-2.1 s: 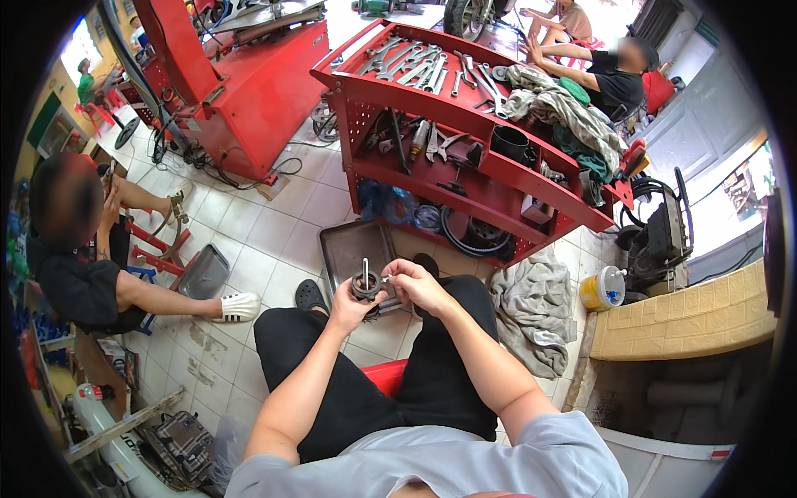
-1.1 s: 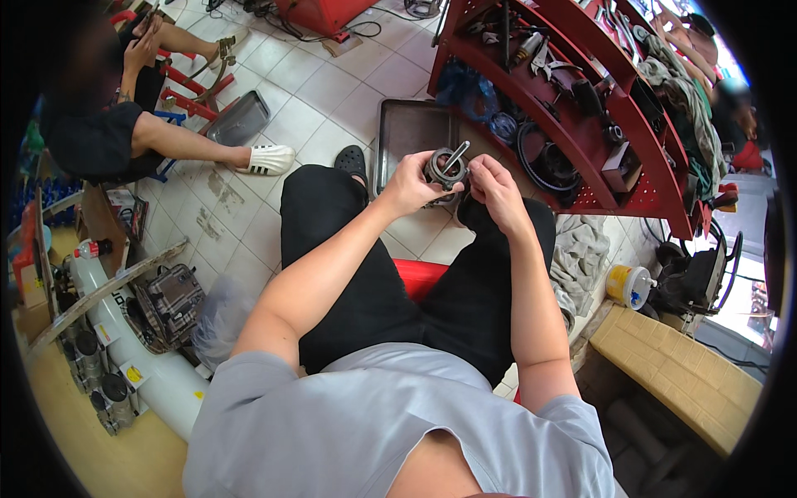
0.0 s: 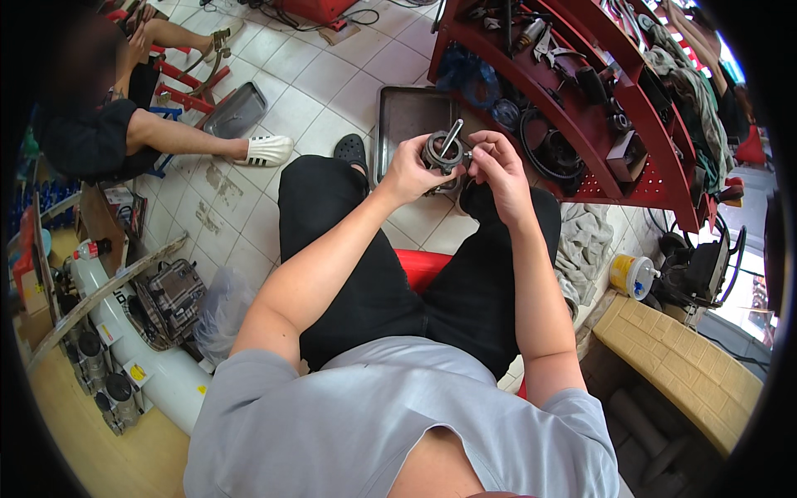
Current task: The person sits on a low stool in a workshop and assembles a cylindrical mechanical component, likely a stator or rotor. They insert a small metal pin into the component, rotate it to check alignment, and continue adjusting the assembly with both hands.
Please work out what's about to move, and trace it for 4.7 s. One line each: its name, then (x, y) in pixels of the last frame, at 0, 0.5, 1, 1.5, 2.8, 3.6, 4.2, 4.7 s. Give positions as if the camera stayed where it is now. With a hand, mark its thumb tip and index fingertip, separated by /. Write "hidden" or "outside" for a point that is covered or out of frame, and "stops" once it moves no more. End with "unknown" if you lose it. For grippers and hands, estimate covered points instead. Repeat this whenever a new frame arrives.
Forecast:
left hand: (460, 171)/(454, 155) (462, 171)/(455, 155) (462, 173)/(454, 157) (464, 172)/(455, 154) (454, 152)/(451, 148) stops

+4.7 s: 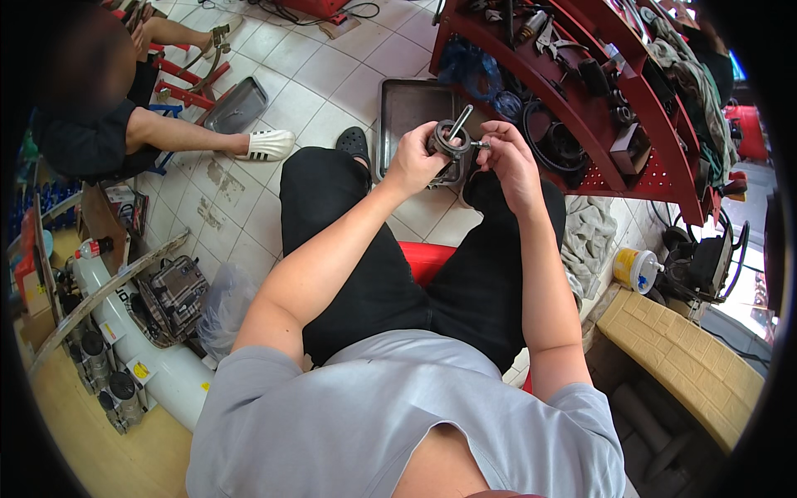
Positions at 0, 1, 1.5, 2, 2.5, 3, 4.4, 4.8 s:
cylindrical metal assembly with central shaft: (448, 143) (445, 140) (442, 140) (439, 145) (436, 147) (443, 147) (434, 125) (442, 124)
small threaded metal pin: (477, 144) (475, 141) (471, 139) (470, 135) (469, 123) (447, 119) (437, 100) (449, 94)
left hand: (459, 146)/(454, 140) (455, 140)/(457, 137) (452, 139)/(456, 136) (448, 136)/(454, 137) (446, 132)/(452, 137) (446, 147)/(446, 147) (441, 125)/(429, 121) (445, 129)/(438, 116)
right hand: (493, 131)/(483, 128) (488, 132)/(480, 129) (482, 137)/(479, 128) (479, 139)/(479, 128) (479, 122)/(466, 120) (452, 122)/(441, 122) (442, 105)/(432, 102) (453, 96)/(444, 95)

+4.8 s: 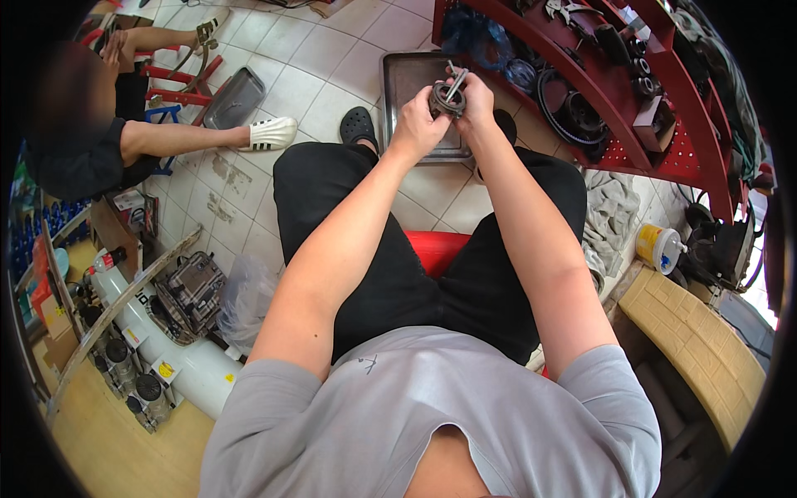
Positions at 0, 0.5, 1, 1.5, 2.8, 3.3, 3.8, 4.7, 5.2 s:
cylindrical metal assembly with central shaft: (447, 101) (441, 96) (448, 92) (435, 92) (435, 117) (420, 151) (406, 153) (408, 116) (417, 114)
small threaded metal pin: (452, 67) (451, 58) (468, 58) (458, 62) (444, 98) (445, 86) (429, 82) (445, 108) (440, 109)
left hand: (450, 108)/(441, 93) (450, 96)/(440, 85) (455, 101)/(449, 86) (444, 98)/(442, 87) (427, 99)/(436, 106) (415, 141)/(420, 145) (402, 141)/(408, 145) (427, 96)/(421, 101) (441, 114)/(427, 96)
right hand: (457, 69)/(446, 68) (460, 61)/(447, 58) (471, 61)/(462, 57) (466, 65)/(453, 60) (457, 99)/(449, 99) (457, 86)/(445, 88) (439, 81)/(427, 82) (458, 102)/(456, 104) (455, 99)/(455, 110)

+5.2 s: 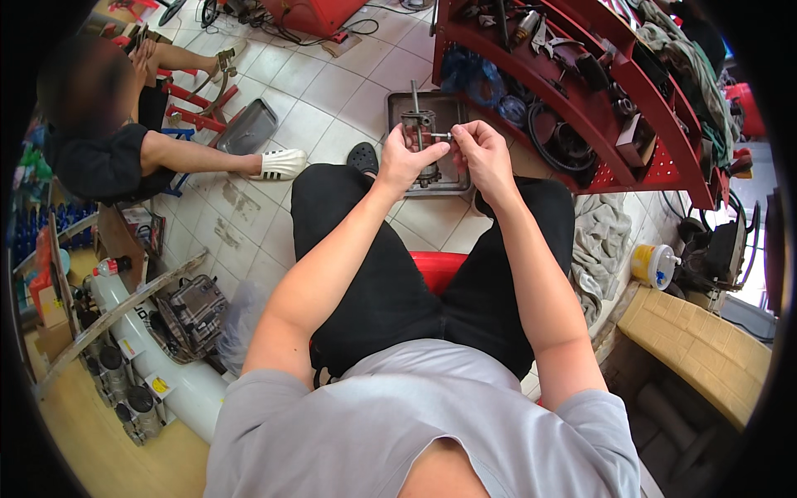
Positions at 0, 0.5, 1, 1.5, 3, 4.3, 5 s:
small threaded metal pin: (441, 136) (442, 137) (434, 147) (443, 147) (450, 150) (458, 123) (462, 120)
left hand: (442, 140)/(429, 126) (444, 137)/(429, 126) (436, 130)/(424, 124) (438, 136)/(428, 127) (444, 144)/(427, 133) (436, 141)/(433, 128) (423, 129)/(429, 128)
right hand: (453, 126)/(453, 137) (451, 130)/(452, 141) (447, 135)/(447, 145) (449, 136)/(450, 146) (455, 143)/(461, 150) (465, 130)/(462, 133) (469, 126)/(466, 131)

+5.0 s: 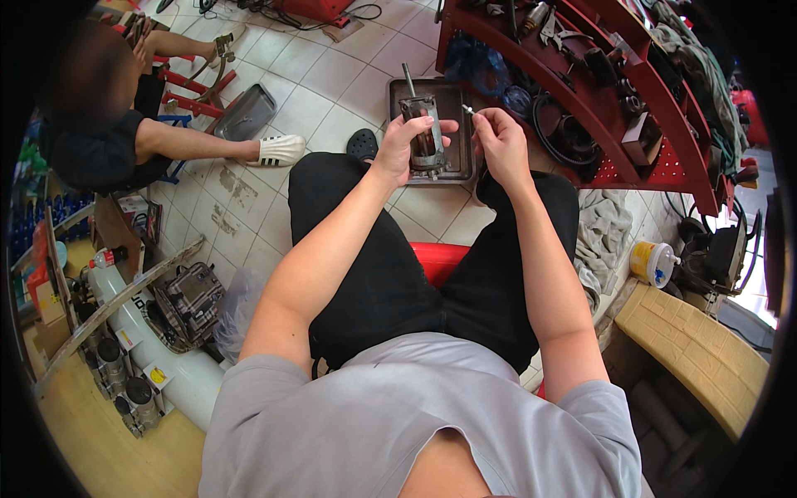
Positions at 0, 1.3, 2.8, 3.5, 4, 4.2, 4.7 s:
small threaded metal pin: (468, 110) (451, 121) (448, 125) (446, 128) (453, 132) (454, 133) (447, 128)
right hand: (475, 116)/(472, 122) (459, 126)/(459, 130) (450, 129)/(452, 119) (450, 123)/(447, 138) (445, 135)/(450, 131) (444, 133)/(450, 133) (450, 126)/(448, 141)

